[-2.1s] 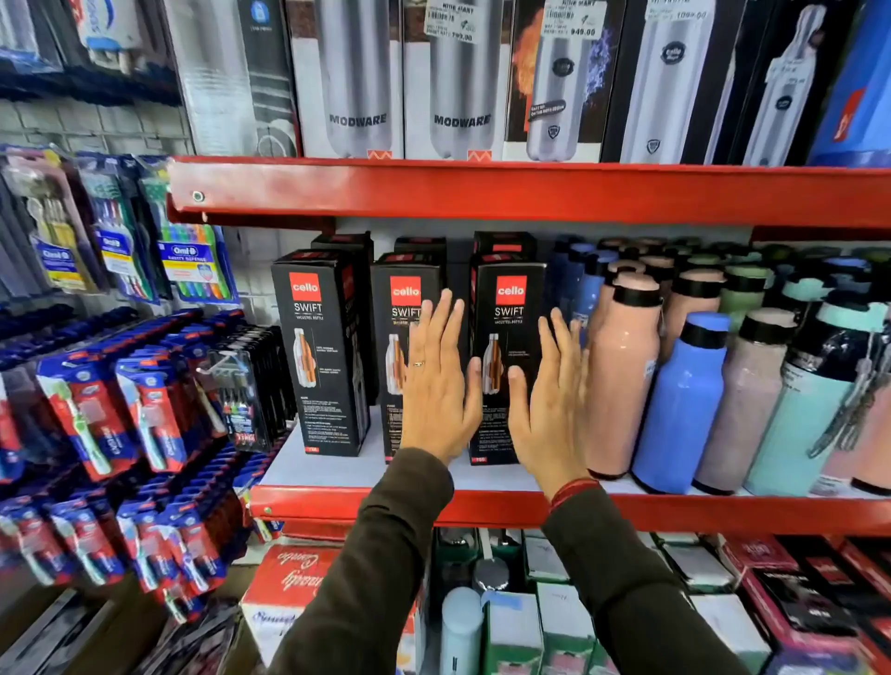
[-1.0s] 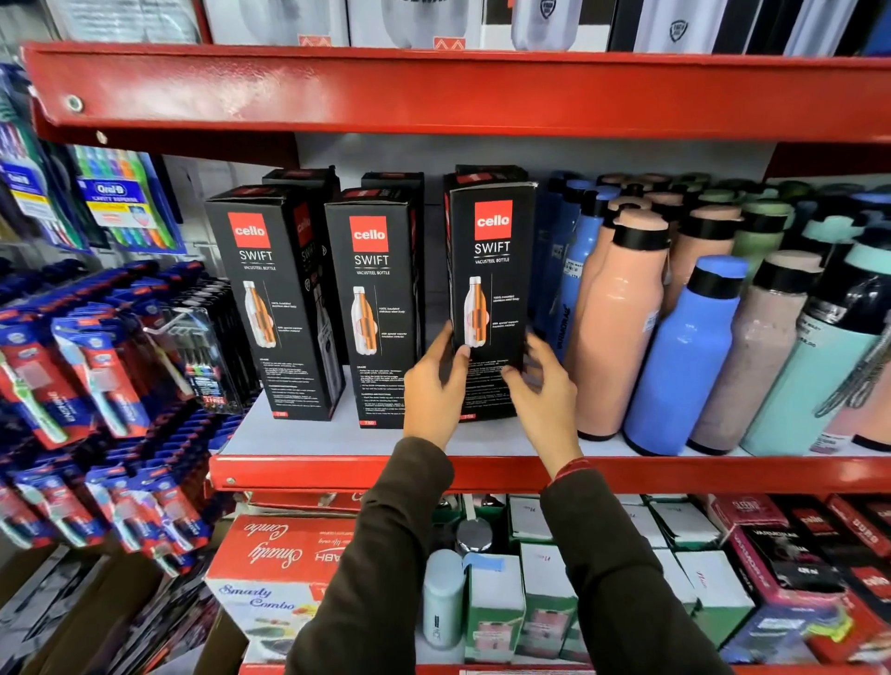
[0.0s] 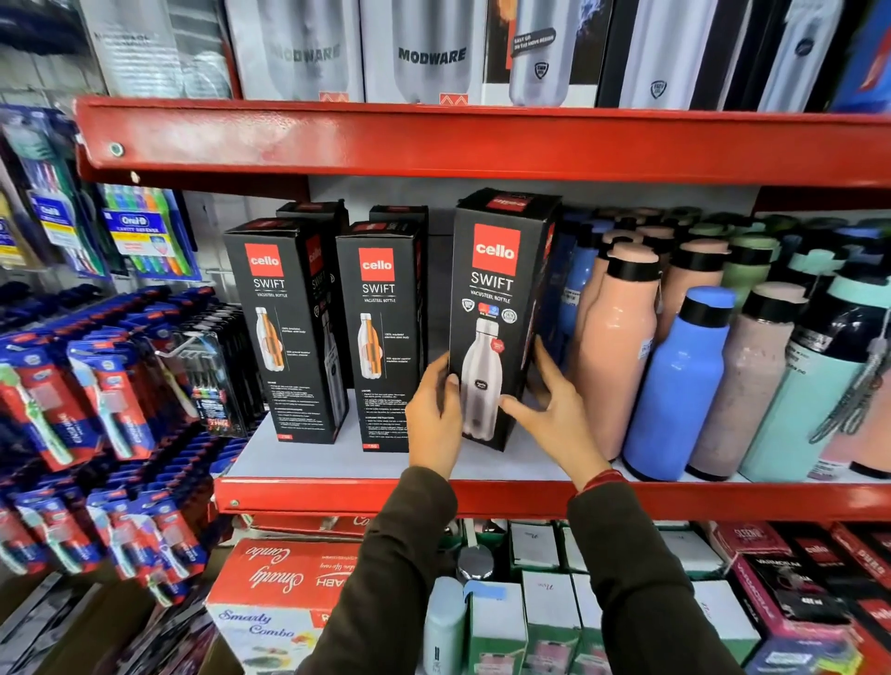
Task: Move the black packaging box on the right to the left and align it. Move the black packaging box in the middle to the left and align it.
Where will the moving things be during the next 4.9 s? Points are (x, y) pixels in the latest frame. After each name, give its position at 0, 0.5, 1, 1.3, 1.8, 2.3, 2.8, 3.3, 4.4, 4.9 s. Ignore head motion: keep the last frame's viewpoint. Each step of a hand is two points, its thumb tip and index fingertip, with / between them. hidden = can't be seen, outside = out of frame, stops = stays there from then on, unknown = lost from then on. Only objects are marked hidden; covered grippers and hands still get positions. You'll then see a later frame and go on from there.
left hand: (450, 381)/(453, 355) (459, 398)/(457, 369) (459, 396)/(456, 370) (462, 389)/(450, 358) (369, 383)/(347, 342) (364, 393)/(360, 377) (342, 376)/(368, 384) (348, 389)/(350, 362) (364, 401)/(358, 374) (330, 399)/(330, 374)
right hand: (498, 399)/(532, 338) (515, 400)/(525, 358) (514, 398)/(524, 360) (520, 391)/(532, 368) (437, 385)/(439, 352) (421, 398)/(426, 385) (364, 401)/(415, 370) (375, 408)/(410, 348) (411, 407)/(426, 370) (403, 395)/(404, 375)

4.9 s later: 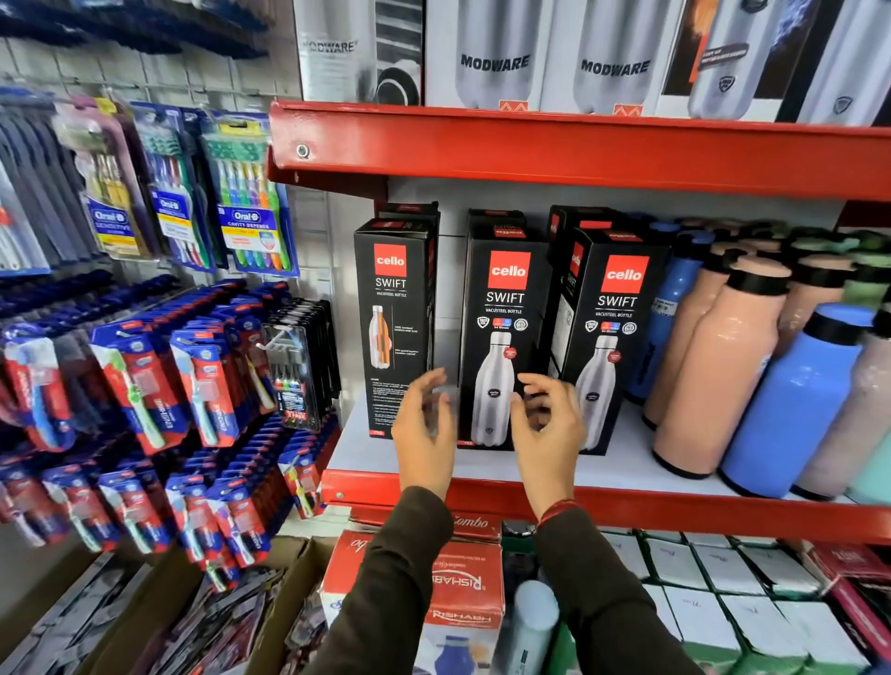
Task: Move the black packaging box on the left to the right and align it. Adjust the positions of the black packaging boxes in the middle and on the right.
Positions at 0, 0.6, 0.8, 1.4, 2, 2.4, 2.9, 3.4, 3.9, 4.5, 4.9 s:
black Cello Swift bottle box: (394, 331) (398, 331) (396, 328) (387, 317) (387, 328) (397, 334) (399, 337) (397, 350) (394, 353) stops
left hand: (441, 398)/(443, 373) (368, 378)/(368, 354) (366, 377)/(372, 354) (339, 362)/(357, 357) (357, 378)/(361, 360) (368, 382)/(369, 360) (367, 384)/(366, 363) (358, 409)/(359, 385) (362, 418)/(351, 390) (483, 398)/(468, 354) (462, 390)/(455, 374)
right hand: (516, 397)/(521, 378) (421, 398)/(426, 363) (417, 401)/(426, 361) (364, 394)/(418, 342) (395, 399)/(431, 343) (412, 402)/(429, 353) (416, 388)/(430, 365) (413, 412)/(423, 389) (426, 420)/(432, 396) (523, 393)/(537, 371) (519, 389)/(525, 378)

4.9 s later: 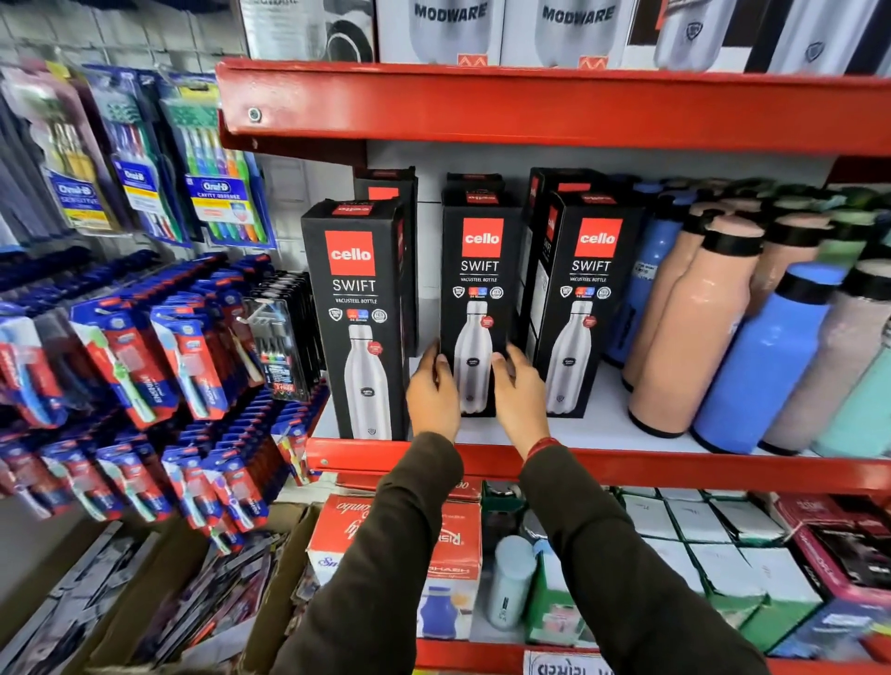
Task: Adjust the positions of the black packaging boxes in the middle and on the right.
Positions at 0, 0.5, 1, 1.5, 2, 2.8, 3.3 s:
black Cello Swift bottle box: (579, 306) (579, 306) (579, 306) (579, 306) (575, 306) (602, 334) (678, 273)
black Cello Swift bottle box: (477, 306) (480, 322) (478, 329) stops
left hand: (440, 358)/(434, 343) (445, 382)/(435, 365) (442, 393)/(427, 370) (568, 385)/(557, 340) (541, 360)/(534, 356) (563, 398)/(550, 390) (631, 330)/(610, 277)
right hand: (496, 356)/(504, 345) (504, 381)/(508, 366) (508, 390)/(507, 377) (604, 369)/(614, 345) (599, 362)/(598, 350) (632, 398)/(626, 380) (791, 303)/(801, 263)

